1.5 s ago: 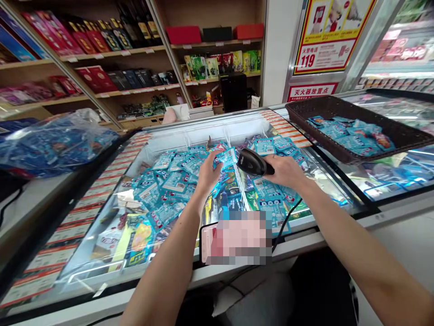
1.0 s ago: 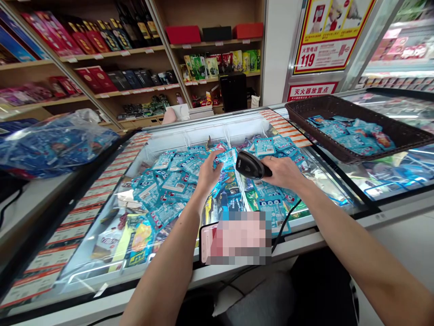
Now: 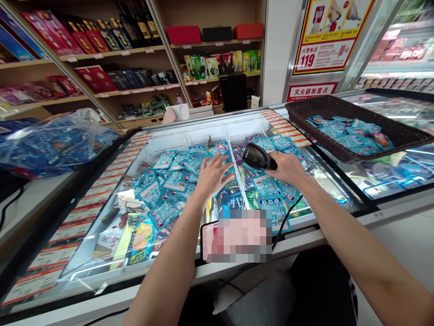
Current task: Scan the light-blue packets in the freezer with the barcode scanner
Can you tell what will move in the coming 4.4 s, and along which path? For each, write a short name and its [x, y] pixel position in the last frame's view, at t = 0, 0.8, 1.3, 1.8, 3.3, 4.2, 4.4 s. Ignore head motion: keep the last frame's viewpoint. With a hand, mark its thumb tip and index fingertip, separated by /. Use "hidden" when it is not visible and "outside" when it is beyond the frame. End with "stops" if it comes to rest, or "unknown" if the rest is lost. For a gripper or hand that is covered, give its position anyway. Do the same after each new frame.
black barcode scanner: [258, 158] [261, 153] [262, 153] [269, 161] [258, 146] [242, 168] [241, 171]
light-blue packet: [266, 187] [266, 187] [266, 187] [266, 187] [225, 155] [213, 156] [214, 156]
left hand: [231, 173]/[235, 165] [247, 179]/[248, 170] [269, 205]/[262, 175] [267, 191]/[252, 172] [220, 157]/[217, 153] [211, 160]/[208, 155] [214, 162]/[210, 153]
right hand: [267, 168]/[268, 160] [270, 165]/[271, 158] [271, 165]/[272, 156] [277, 173]/[278, 163] [263, 159]/[267, 150] [254, 175]/[251, 166] [252, 177]/[250, 169]

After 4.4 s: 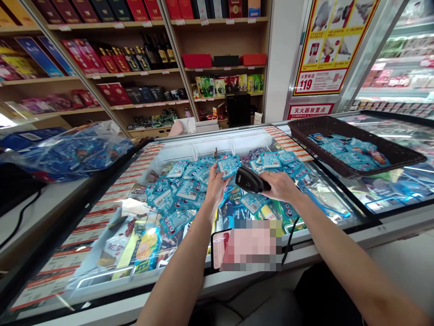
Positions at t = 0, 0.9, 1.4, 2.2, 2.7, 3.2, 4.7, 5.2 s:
black barcode scanner: [251, 181] [257, 174] [262, 167] [263, 166] [263, 166] [261, 168] [256, 176] [262, 167]
light-blue packet: [253, 201] [253, 201] [253, 201] [253, 201] [256, 194] [230, 171] [229, 166] [219, 176]
left hand: [226, 172]/[222, 164] [221, 171]/[216, 162] [242, 186]/[246, 181] [242, 182]/[242, 181] [258, 202]/[253, 187] [228, 170]/[221, 172] [227, 168]/[220, 166] [216, 175]/[213, 167]
right hand: [261, 188]/[259, 180] [266, 182]/[264, 174] [269, 178]/[270, 170] [270, 176]/[272, 169] [269, 176]/[272, 170] [269, 178]/[272, 172] [266, 185]/[265, 177] [269, 178]/[271, 171]

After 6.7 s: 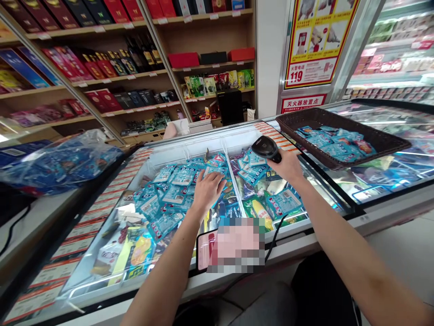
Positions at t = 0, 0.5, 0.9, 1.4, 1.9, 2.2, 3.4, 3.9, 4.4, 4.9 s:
black barcode scanner: [267, 149] [274, 147] [281, 142] [281, 142] [258, 159] [251, 170] [246, 177] [247, 175] [252, 169] [255, 163]
light-blue packet: [283, 203] [283, 203] [283, 203] [274, 194] [228, 171] [227, 172] [223, 175] [223, 173] [209, 175] hidden
left hand: [226, 182]/[227, 178] [244, 181]/[243, 180] [273, 196]/[264, 193] [274, 200]/[265, 189] [223, 174]/[220, 168] [221, 176]/[218, 169] [221, 177]/[220, 169] [219, 176]/[217, 169] [205, 179]/[204, 166] [214, 184]/[218, 177]
right hand: [268, 160]/[273, 156] [276, 157]/[280, 155] [282, 152]/[286, 151] [281, 153]/[285, 153] [266, 170]/[267, 163] [260, 179]/[258, 170] [257, 184]/[257, 178] [259, 183]/[257, 176] [261, 178]/[260, 170] [264, 172]/[261, 159]

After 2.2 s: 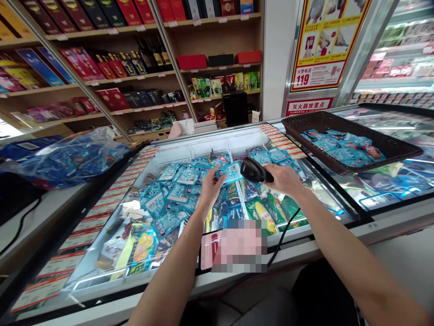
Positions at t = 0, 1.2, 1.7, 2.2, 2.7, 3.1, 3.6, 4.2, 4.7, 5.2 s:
black barcode scanner: [256, 171] [250, 179] [252, 176] [257, 170] [260, 165] [263, 164] [273, 157] [282, 149] [277, 150] [272, 155]
light-blue packet: [231, 173] [228, 176] [228, 173] [213, 174] hidden hidden hidden hidden hidden hidden
light-blue packet: hidden hidden hidden hidden hidden hidden [259, 158] [259, 158] [261, 156] [256, 170]
left hand: [226, 176]/[223, 169] [226, 177]/[224, 169] [224, 176]/[222, 169] [209, 178]/[209, 166] [218, 184]/[222, 177] [211, 183]/[221, 176] [221, 181]/[226, 175] [245, 164]/[241, 158] [263, 160]/[253, 152] [257, 177]/[248, 163]
right hand: [265, 180]/[263, 172] [262, 185]/[261, 180] [263, 184]/[262, 177] [265, 179]/[265, 172] [269, 174]/[266, 161] [271, 172]/[271, 162] [277, 168]/[281, 161] [282, 159]/[287, 157] [278, 160]/[283, 158] [274, 166]/[280, 161]

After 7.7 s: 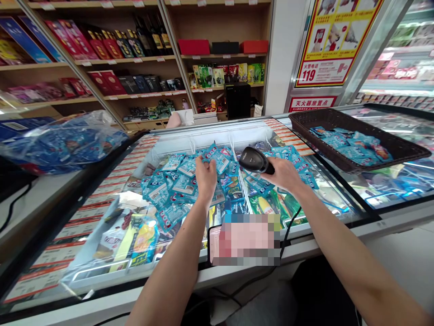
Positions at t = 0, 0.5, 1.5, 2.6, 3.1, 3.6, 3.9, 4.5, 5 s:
black barcode scanner: [256, 161] [260, 158] [263, 156] [257, 164] [252, 169] [252, 171] [253, 168] [262, 159] [262, 158]
light-blue packet: [257, 181] [257, 181] [259, 177] [229, 159] [227, 157] [228, 159] [227, 157] [223, 170] hidden
left hand: [215, 161]/[207, 156] [214, 165]/[209, 152] [254, 180]/[244, 180] [218, 159]/[215, 161] [219, 159]/[217, 162] [219, 160]/[217, 162] [217, 158]/[215, 160] [220, 163]/[217, 153] [231, 175]/[235, 168]
right hand: [261, 173]/[263, 165] [266, 170]/[268, 163] [268, 166]/[272, 162] [264, 175]/[266, 169] [261, 181]/[260, 172] [260, 181]/[260, 174] [261, 179]/[261, 171] [267, 170]/[270, 164] [268, 171]/[270, 164]

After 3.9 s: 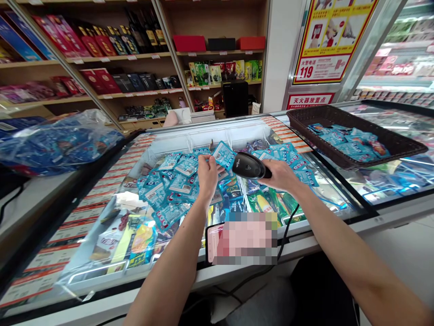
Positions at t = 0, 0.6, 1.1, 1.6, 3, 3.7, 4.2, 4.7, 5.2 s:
black barcode scanner: [250, 167] [259, 157] [260, 156] [261, 154] [260, 155] [253, 165] [252, 166] [271, 146] [269, 148]
light-blue packet: [224, 156] [220, 169] hidden hidden hidden hidden hidden hidden hidden
light-blue packet: hidden [257, 174] [257, 174] [257, 174] [241, 168] [231, 161] [231, 162] [222, 164] hidden
left hand: [214, 156]/[212, 159] [217, 162]/[214, 151] [228, 173]/[233, 167] [231, 173]/[230, 167] [246, 177]/[234, 159] [235, 169]/[225, 157] [235, 169]/[225, 157] [222, 164]/[210, 146] [231, 172]/[232, 166]
right hand: [259, 178]/[259, 169] [265, 168]/[267, 162] [265, 169]/[268, 162] [266, 167]/[270, 161] [266, 168]/[269, 162] [262, 176]/[261, 168] [262, 177]/[260, 170] [273, 158]/[277, 154] [271, 160]/[275, 156]

